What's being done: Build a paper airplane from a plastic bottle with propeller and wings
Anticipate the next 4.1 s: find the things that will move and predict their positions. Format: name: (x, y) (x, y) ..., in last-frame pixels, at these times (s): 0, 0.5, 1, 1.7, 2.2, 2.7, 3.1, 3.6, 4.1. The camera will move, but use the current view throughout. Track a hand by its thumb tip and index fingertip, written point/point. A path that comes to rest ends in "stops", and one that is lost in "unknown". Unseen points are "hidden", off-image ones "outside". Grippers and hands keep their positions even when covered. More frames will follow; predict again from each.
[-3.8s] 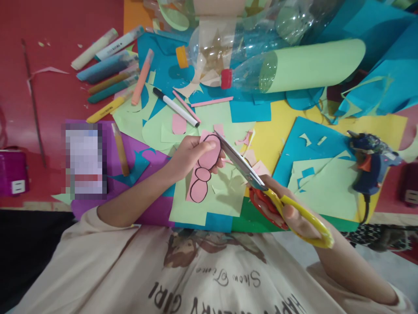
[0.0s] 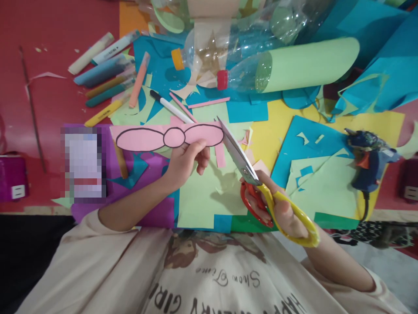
pink paper propeller cutout: (174, 137) (175, 127) (181, 124) (181, 124) (182, 126) (185, 130) (185, 129) (188, 127) (190, 127)
left hand: (205, 142)/(205, 159) (203, 139)/(205, 156) (204, 138)/(204, 153) (208, 136)/(205, 152) (213, 139)/(210, 156) (215, 145)/(213, 161) stops
right hand: (287, 206)/(244, 190) (288, 208)/(247, 193) (291, 209)/(255, 197) (286, 212)/(248, 193) unknown

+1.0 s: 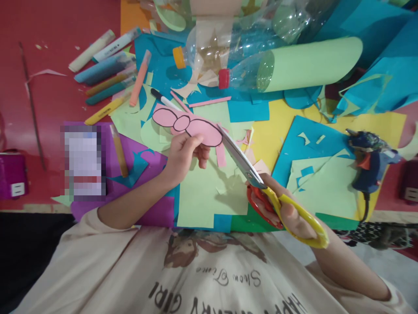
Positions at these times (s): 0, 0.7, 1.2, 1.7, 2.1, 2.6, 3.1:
pink paper propeller cutout: (182, 123) (182, 123) (183, 125) (186, 128) (186, 128) (189, 126) (190, 126)
scissors with yellow and red handles: (262, 185) (262, 186) (259, 184) (255, 182) stops
left hand: (205, 137)/(205, 153) (209, 135)/(206, 151) (214, 139)/(211, 155) (216, 144)/(214, 160) stops

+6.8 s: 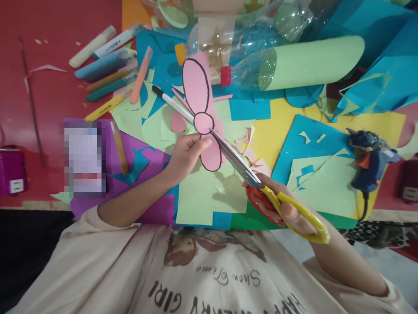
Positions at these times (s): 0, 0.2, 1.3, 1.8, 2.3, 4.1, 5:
pink paper propeller cutout: (203, 123) (204, 123) (206, 125) (207, 126) (211, 131) (212, 133) (211, 138)
scissors with yellow and red handles: (259, 184) (259, 184) (261, 185) (258, 183) (255, 181) (253, 179) (254, 176)
left hand: (210, 140)/(190, 154) (209, 139)/(190, 153) (213, 139)/(192, 155) (211, 132)/(195, 152) (216, 138)/(209, 161) (223, 141)/(209, 165) (216, 145)/(210, 163)

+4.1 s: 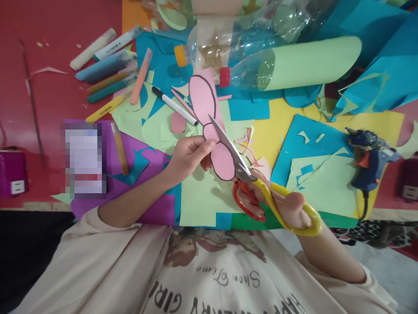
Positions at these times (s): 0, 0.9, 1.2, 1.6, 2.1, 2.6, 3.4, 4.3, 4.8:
scissors with yellow and red handles: (252, 179) (253, 176) (253, 176) (253, 175) (253, 174) (257, 175) (262, 180) (263, 182) (258, 180)
left hand: (222, 141)/(209, 165) (216, 145)/(209, 163) (216, 144)/(211, 161) (224, 146)/(215, 165) (223, 147)/(216, 164) (224, 144)/(215, 162) (217, 143)/(213, 160) (212, 141)/(209, 156) (214, 139)/(206, 154)
right hand: (299, 197)/(238, 189) (301, 191)/(239, 188) (302, 191)/(239, 188) (300, 190)/(237, 185) (293, 190)/(233, 180) (295, 194)/(235, 178) (297, 198)/(242, 184) (289, 203)/(244, 188) unknown

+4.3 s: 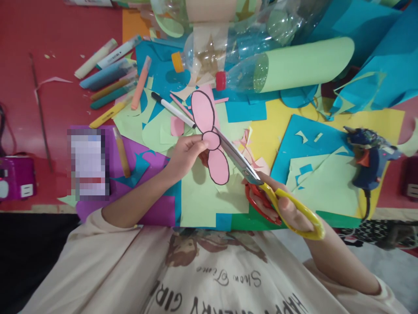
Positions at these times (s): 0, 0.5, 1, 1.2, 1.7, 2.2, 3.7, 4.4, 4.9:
pink paper propeller cutout: (210, 140) (209, 142) (209, 146) (210, 146) (210, 145) (210, 145) (212, 150) (219, 153) (222, 150)
scissors with yellow and red handles: (260, 182) (255, 181) (250, 179) (249, 178) (251, 178) (254, 180) hidden hidden (251, 177)
left hand: (210, 143)/(207, 158) (212, 141)/(205, 156) (214, 145)/(200, 161) (214, 146)/(201, 161) (214, 145)/(201, 160) (215, 143)/(206, 160) (210, 142)/(194, 156) (223, 152)/(212, 166) (218, 146)/(213, 167)

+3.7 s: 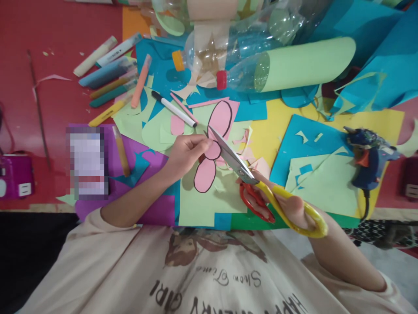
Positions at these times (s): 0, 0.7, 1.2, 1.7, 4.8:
pink paper propeller cutout: (213, 149) (220, 152) (223, 149) (225, 147) (223, 162)
left hand: (211, 142)/(194, 156) (224, 151)/(213, 166) (218, 145)/(214, 166) (221, 146)/(216, 167) (219, 143)/(211, 162)

